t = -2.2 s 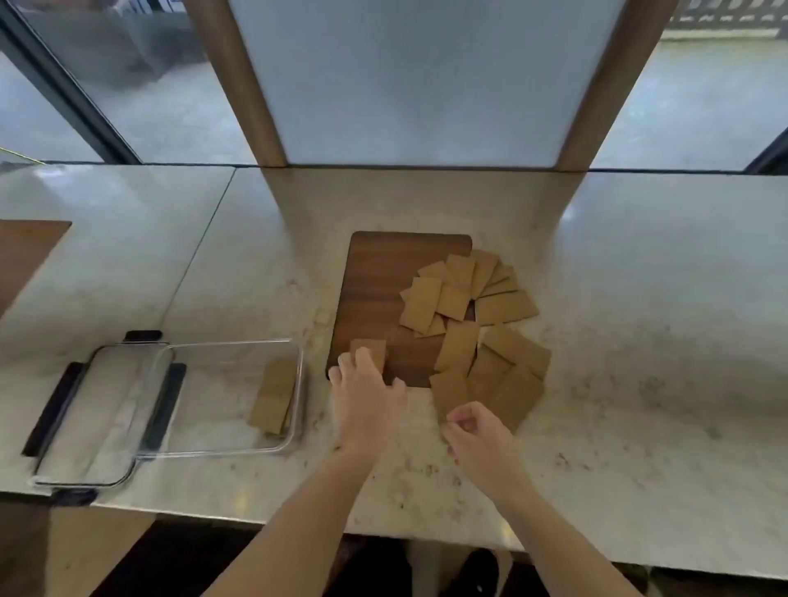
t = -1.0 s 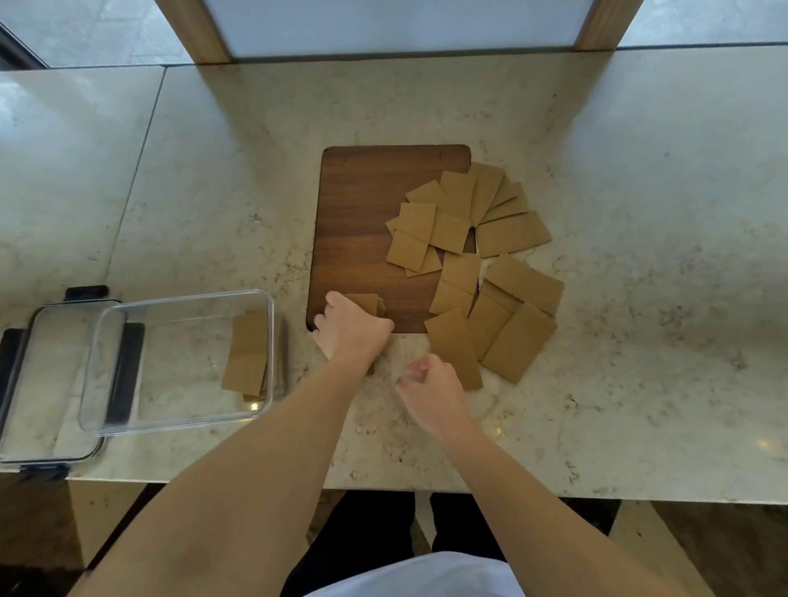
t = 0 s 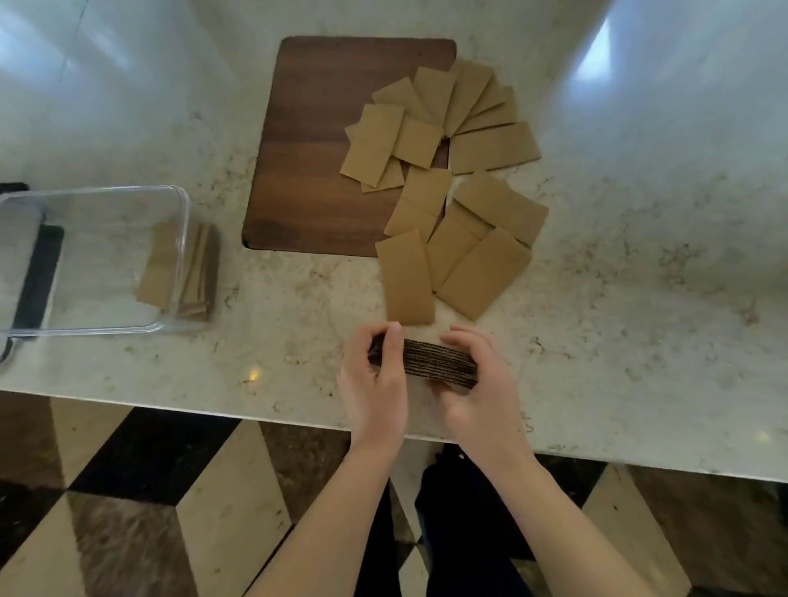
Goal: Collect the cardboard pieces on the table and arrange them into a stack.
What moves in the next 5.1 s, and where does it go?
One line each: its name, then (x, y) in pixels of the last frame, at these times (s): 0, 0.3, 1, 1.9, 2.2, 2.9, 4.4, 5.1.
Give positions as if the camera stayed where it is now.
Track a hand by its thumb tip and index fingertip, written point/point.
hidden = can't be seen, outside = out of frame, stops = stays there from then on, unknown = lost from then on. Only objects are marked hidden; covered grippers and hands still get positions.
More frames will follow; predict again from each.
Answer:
stack of cardboard pieces: (422, 359) (427, 358) (412, 344) (417, 347) (416, 347) (417, 347) (412, 308) (412, 314)
brown cardboard piece: (484, 273) (484, 273) (484, 273) (487, 245) (403, 269) (437, 265) hidden hidden
brown cardboard piece: (501, 207) (501, 207) (501, 207) (501, 207) (501, 207) (501, 207) (501, 207) (458, 227)
left hand: (393, 323)/(403, 328) (388, 326)/(404, 334) (383, 313)/(391, 324) (384, 311)/(396, 320) (382, 314)/(394, 327) (382, 315)/(396, 322) (369, 275)/(386, 277) (370, 275)/(389, 289)
right hand: (428, 382)/(437, 340) (455, 346)/(448, 334) (453, 324)/(442, 317) (467, 258)/(515, 229) (387, 291)/(429, 257) (440, 297)/(458, 246) (435, 250)/(440, 261) (467, 248)/(455, 227)

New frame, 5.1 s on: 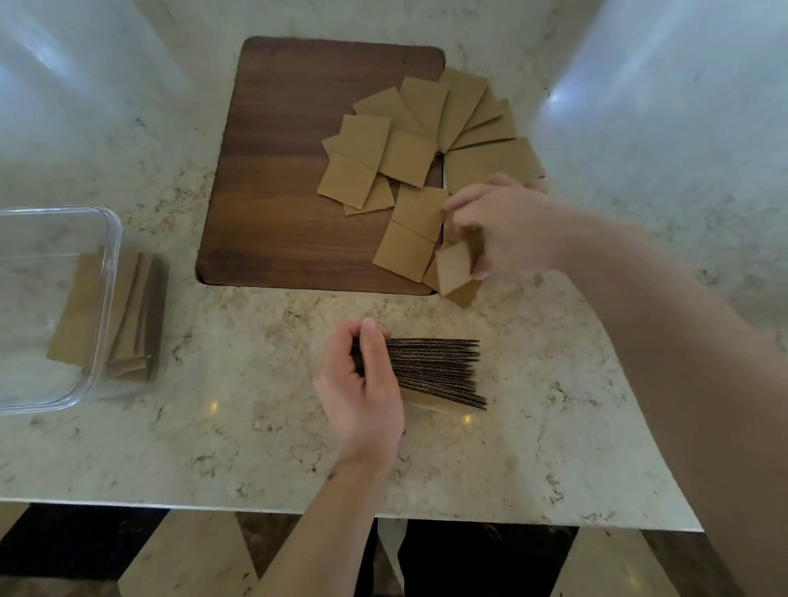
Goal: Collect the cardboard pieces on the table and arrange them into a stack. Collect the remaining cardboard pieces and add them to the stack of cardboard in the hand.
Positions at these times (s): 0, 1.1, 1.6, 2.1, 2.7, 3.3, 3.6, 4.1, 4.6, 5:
stack of cardboard pieces: (420, 368) (421, 367) (405, 354) (418, 360) (430, 309) (416, 290) (416, 291) (422, 291) (411, 291) (413, 291)
brown cardboard piece: (461, 256) (416, 238) hidden hidden hidden hidden hidden hidden hidden hidden
brown cardboard piece: (492, 164) (492, 164) (492, 164) (492, 164) (492, 164) (492, 164) (492, 164) (510, 194) (348, 153) (347, 151)
left hand: (363, 319)/(387, 335) (366, 321)/(379, 311) (359, 332)/(371, 310) (362, 321)/(386, 326) (384, 279)/(403, 276) (359, 256)/(388, 265) stops
right hand: (471, 279)/(458, 255) (413, 272)/(441, 231) (403, 332)/(391, 315) (475, 331)/(455, 333) (467, 282)/(456, 267) (461, 259)/(440, 266) (449, 258)/(432, 264) (497, 221)/(519, 183) (329, 175)/(383, 125) (349, 169)/(362, 159)

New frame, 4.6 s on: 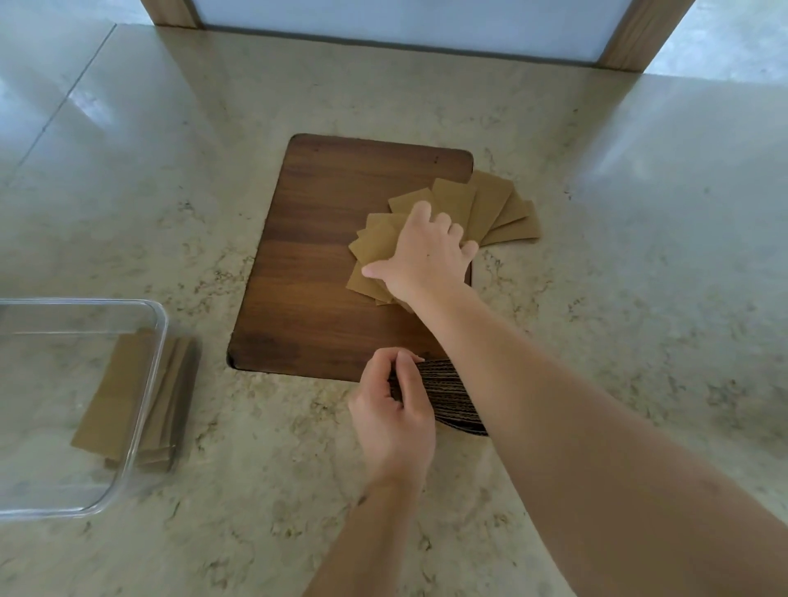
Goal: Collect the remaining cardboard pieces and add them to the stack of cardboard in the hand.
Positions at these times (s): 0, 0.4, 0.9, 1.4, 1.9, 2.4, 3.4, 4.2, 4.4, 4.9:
stack of cardboard pieces: (443, 394) (445, 394) (455, 394) (454, 395) (453, 390) (458, 404) (436, 407) (435, 401) stops
brown cardboard piece: (384, 249) (388, 255) (452, 332) (431, 345) hidden hidden hidden hidden hidden hidden
brown cardboard piece: (410, 204) (410, 204) (410, 204) (410, 204) (410, 204) (410, 204) (410, 204) (410, 204) (410, 204) (434, 223)
left hand: (396, 355)/(421, 368) (396, 355)/(419, 367) (399, 357)/(387, 324) (395, 357)/(398, 330) (417, 348)/(419, 352) (398, 377)/(422, 370) (382, 369)/(404, 367) stops
right hand: (363, 265)/(416, 220) (385, 266)/(398, 256) (508, 333)/(467, 314) (432, 345)/(436, 342) (488, 376)/(486, 347) (501, 357)/(496, 366) (483, 363)/(465, 366) (470, 356)/(455, 363) (499, 250)/(497, 237) (427, 208)/(454, 210)

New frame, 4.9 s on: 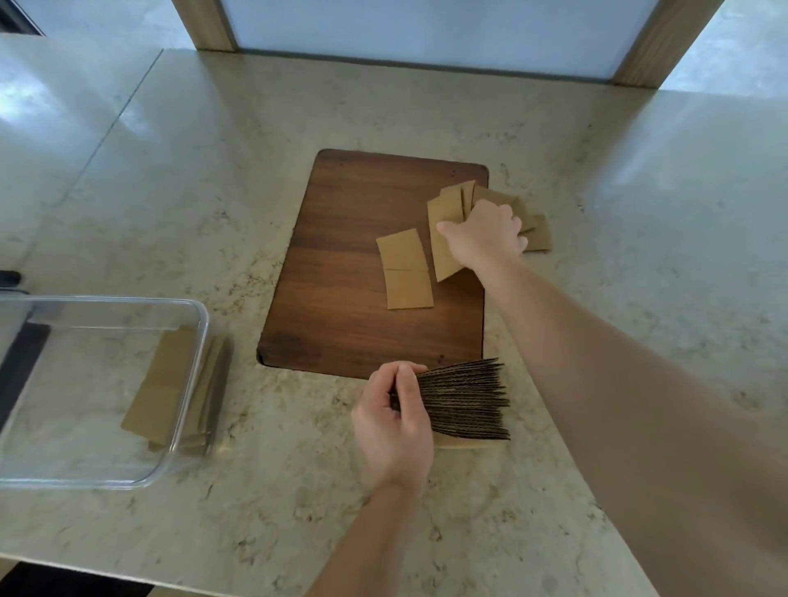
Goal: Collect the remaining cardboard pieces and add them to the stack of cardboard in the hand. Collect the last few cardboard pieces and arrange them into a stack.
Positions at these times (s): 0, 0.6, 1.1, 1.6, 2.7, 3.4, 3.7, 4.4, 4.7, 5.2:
stack of cardboard pieces: (451, 400) (434, 402) (453, 403) (450, 410) (463, 407) stops
brown cardboard piece: (449, 234) (386, 279) (416, 262) (416, 349) hidden hidden hidden hidden hidden hidden
small bunch of cardboard pieces: (511, 215) (511, 215) (511, 215) (511, 215) (511, 215) (511, 215) (511, 215) (492, 234) (499, 238) (470, 310)
left hand: (398, 365)/(424, 370) (398, 368)/(425, 379) (399, 367)/(419, 366) (401, 368)/(376, 327) (411, 377)/(425, 363) (420, 363)/(437, 363) (420, 367)/(436, 366) (421, 366)/(437, 364) (418, 367)/(437, 365) (426, 366)/(442, 366)
right hand: (443, 220)/(469, 221) (381, 264)/(409, 263) (414, 281)/(422, 259) (440, 354)/(422, 349) (505, 384)/(492, 364) (503, 375)/(486, 371) (499, 375)/(484, 372) (499, 249)/(467, 211) (506, 276)/(509, 217) (504, 319)/(482, 307)

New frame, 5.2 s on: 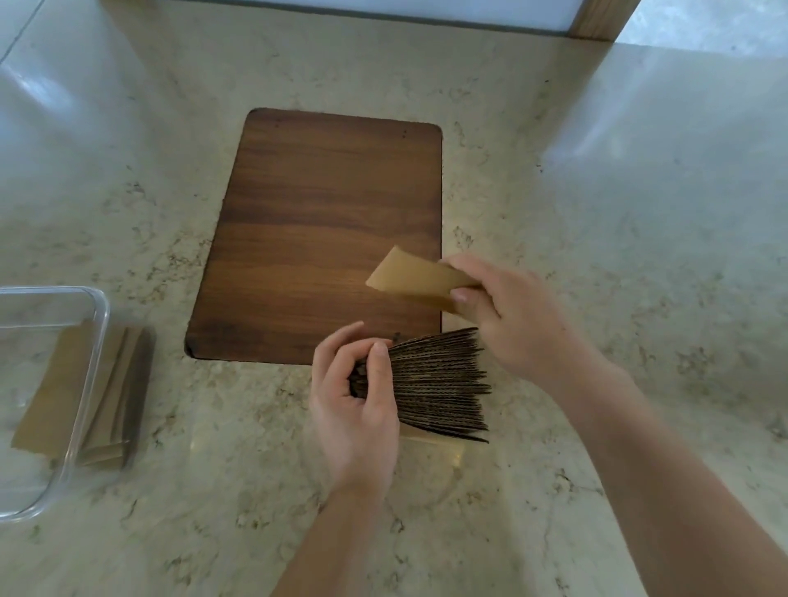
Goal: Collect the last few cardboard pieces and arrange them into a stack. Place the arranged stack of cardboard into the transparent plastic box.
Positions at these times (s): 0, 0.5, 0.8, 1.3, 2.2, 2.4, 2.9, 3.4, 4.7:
stack of cardboard pieces: (422, 383) (413, 392) (424, 388) (429, 384) (418, 385) (426, 391) (428, 398) (424, 393) outside
small bunch of cardboard pieces: (421, 278) (387, 342) hidden hidden hidden hidden hidden hidden hidden
left hand: (376, 344)/(393, 343) (376, 352)/(328, 302) (372, 352)/(363, 314) (384, 328)/(395, 319) (354, 360)/(364, 334) (366, 371)/(374, 342) (418, 464)/(394, 336) (414, 460)/(385, 337) outside
right hand: (460, 287)/(436, 276) (425, 349)/(393, 318) (469, 359)/(459, 322) (456, 345)/(438, 335) (468, 359)/(461, 334) (477, 366)/(468, 337) (441, 467)/(459, 332) (433, 452)/(455, 328) outside

